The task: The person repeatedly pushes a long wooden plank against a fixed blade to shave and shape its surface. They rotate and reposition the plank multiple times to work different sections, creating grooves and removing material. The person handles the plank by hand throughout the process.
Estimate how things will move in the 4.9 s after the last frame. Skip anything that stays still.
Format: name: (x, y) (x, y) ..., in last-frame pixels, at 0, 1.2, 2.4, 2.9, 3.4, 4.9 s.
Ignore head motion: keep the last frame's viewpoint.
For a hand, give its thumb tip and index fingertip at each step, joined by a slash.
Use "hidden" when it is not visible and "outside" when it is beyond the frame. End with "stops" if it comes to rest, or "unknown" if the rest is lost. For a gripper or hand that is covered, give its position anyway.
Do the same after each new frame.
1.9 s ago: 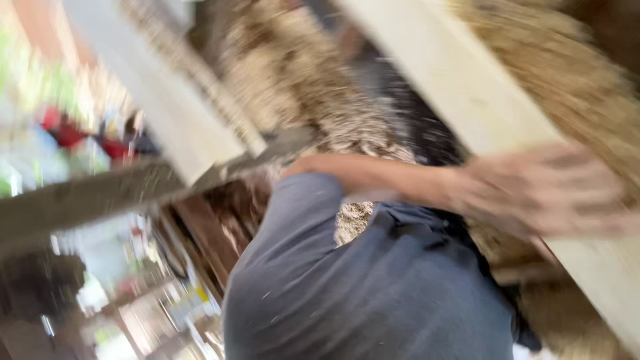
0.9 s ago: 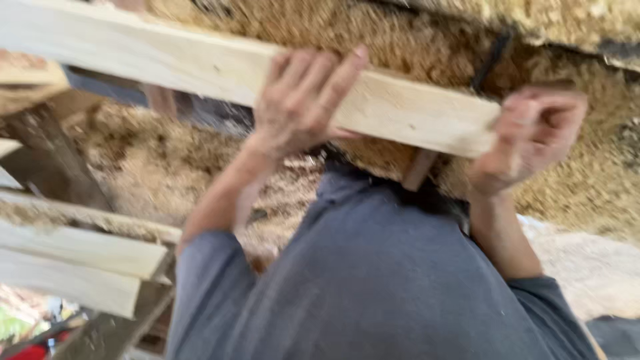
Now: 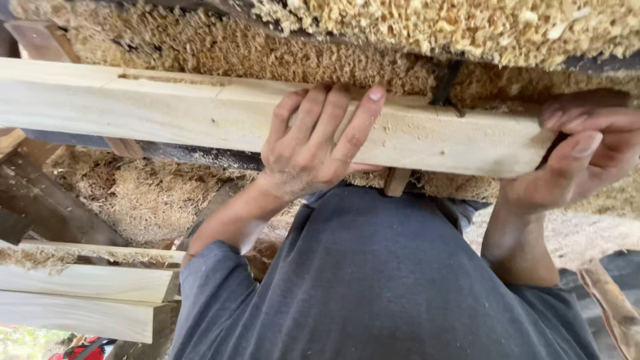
pale wooden plank with two slots: (260, 115) (245, 157) hidden hidden hidden hidden
pale wooden plank with pencil marks: hidden hidden hidden outside (77, 280) (241, 263)
left hand: (384, 165)/(370, 90) (341, 170)/(307, 163) (121, 252)/(101, 226) outside (59, 304)/(26, 279) (88, 359)/(53, 349)
right hand: (591, 133)/(585, 126) (413, 209)/(447, 169) (42, 204)/outside (249, 219)/(224, 188) (295, 233)/(271, 210) (442, 187)/(446, 186)

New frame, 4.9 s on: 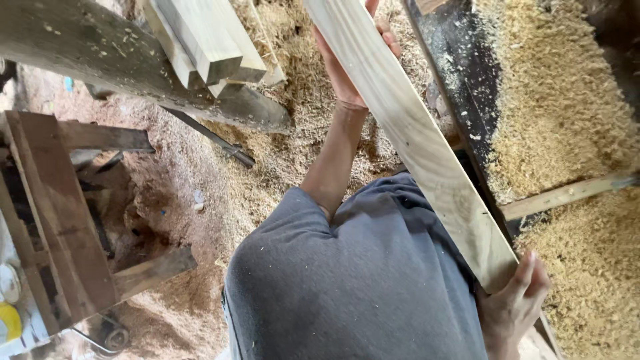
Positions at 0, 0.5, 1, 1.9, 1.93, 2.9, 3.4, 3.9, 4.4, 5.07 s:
pale wooden plank with pencil marks: (405, 125) (438, 79) outside (566, 295) (567, 286) (612, 315) (548, 249) (548, 242) (555, 252) (576, 244)
right hand: (489, 263)/(530, 251) (459, 257)/(515, 235) outside outside outside unknown

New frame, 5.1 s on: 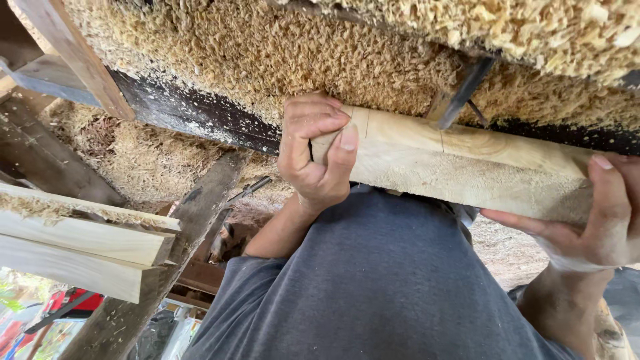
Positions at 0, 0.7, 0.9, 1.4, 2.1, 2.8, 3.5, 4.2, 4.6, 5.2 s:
pale wooden plank with pencil marks: (480, 168) (488, 165) (491, 165) (496, 166) (494, 158) (485, 168) (487, 168) (487, 168) (490, 166) (496, 158)
left hand: (348, 127)/(338, 121) (352, 120)/(345, 117) (349, 116)/(342, 113) (346, 118)/(341, 114) (345, 111)/(339, 104) (350, 123)/(347, 114) (351, 128)/(351, 124) (350, 125)/(350, 119) (347, 124)/(346, 119) (352, 112)/(354, 110)
right hand: (488, 208)/(592, 168) (490, 205)/(599, 166) (490, 200)/(600, 160) (491, 201)/(599, 163) (499, 197)/(613, 157) (498, 201)/(596, 165) (499, 212)/(607, 168) (513, 213)/(583, 173) (522, 218)/(602, 188) (516, 207)/(614, 167)

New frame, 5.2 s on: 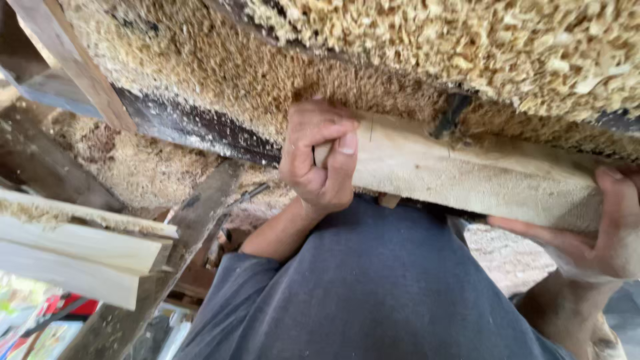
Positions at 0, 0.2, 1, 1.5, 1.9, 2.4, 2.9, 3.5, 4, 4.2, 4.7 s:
pale wooden plank with pencil marks: (485, 175) (482, 178) (483, 187) (482, 186) (484, 186) (493, 174) (485, 188) (489, 185) (493, 185) (495, 185) (492, 177)
left hand: (346, 131)/(348, 129) (340, 135)/(343, 126) (356, 151)/(357, 149) (355, 147)/(357, 145) (356, 146)/(356, 143) (354, 139)/(351, 132) (361, 153)/(362, 149) (362, 150)/(363, 147) (367, 145)/(363, 143) (369, 143)/(367, 141) (370, 140)/(373, 132)
right hand: (507, 220)/(598, 184) (507, 222)/(586, 186) (502, 227)/(597, 190) (507, 227)/(591, 189) (508, 230)/(593, 190) (510, 228)/(591, 185) (512, 225)/(592, 189) (516, 230)/(602, 187) (524, 230)/(594, 189) (531, 226)/(607, 182) (532, 216)/(623, 176)

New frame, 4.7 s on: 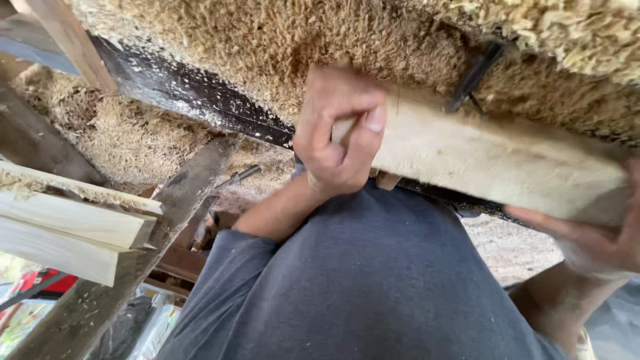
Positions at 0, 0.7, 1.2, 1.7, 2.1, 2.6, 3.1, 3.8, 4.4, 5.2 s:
pale wooden plank with pencil marks: (498, 160) (500, 174) (501, 171) (502, 178) (511, 158) (504, 171) (509, 172) (510, 169) (498, 160) (508, 169)
left hand: (374, 112)/(378, 101) (380, 127)/(378, 123) (384, 122)/(382, 119) (385, 121)/(384, 115) (383, 107)/(381, 102) (389, 129)/(383, 122) (390, 129)/(388, 125) (394, 118)/(390, 116) (397, 107)/(399, 99) (408, 127)/(401, 126)
right hand: (530, 206)/(631, 166) (515, 222)/(605, 181) (544, 218)/(551, 210) (547, 224)/(507, 216) (566, 206)/(612, 188) (523, 218)/(613, 172) (534, 223)/(582, 192) (536, 237)/(603, 190) (483, 189)/(595, 143) (471, 201)/(575, 166)

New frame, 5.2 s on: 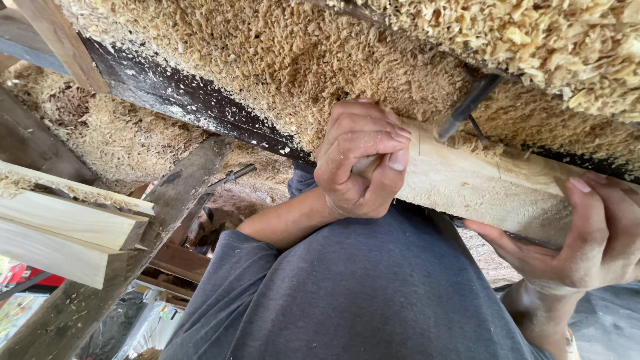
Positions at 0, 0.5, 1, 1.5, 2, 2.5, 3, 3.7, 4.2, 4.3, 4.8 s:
pale wooden plank with pencil marks: (505, 188) (506, 184) (513, 180) (501, 188) (507, 189) (500, 189) (497, 190) (558, 195) (569, 180) (564, 168) (518, 191)
left hand: (406, 142)/(399, 142) (404, 139)/(398, 139) (406, 131)/(401, 130) (394, 143)/(393, 129) (383, 140)/(384, 131) (386, 146)/(385, 140) (388, 147)/(391, 137) (360, 115)/(367, 75) (367, 81)/(366, 67) (378, 90)/(378, 74) (399, 152)/(395, 142)
right hand: (466, 214)/(572, 187) (466, 210)/(577, 182) (479, 206)/(598, 179) (477, 213)/(573, 189) (478, 216)/(584, 183) (484, 223)/(583, 197) (510, 225)/(570, 203) (595, 213)/outside outside (590, 180)/outside (509, 222)/(617, 188)

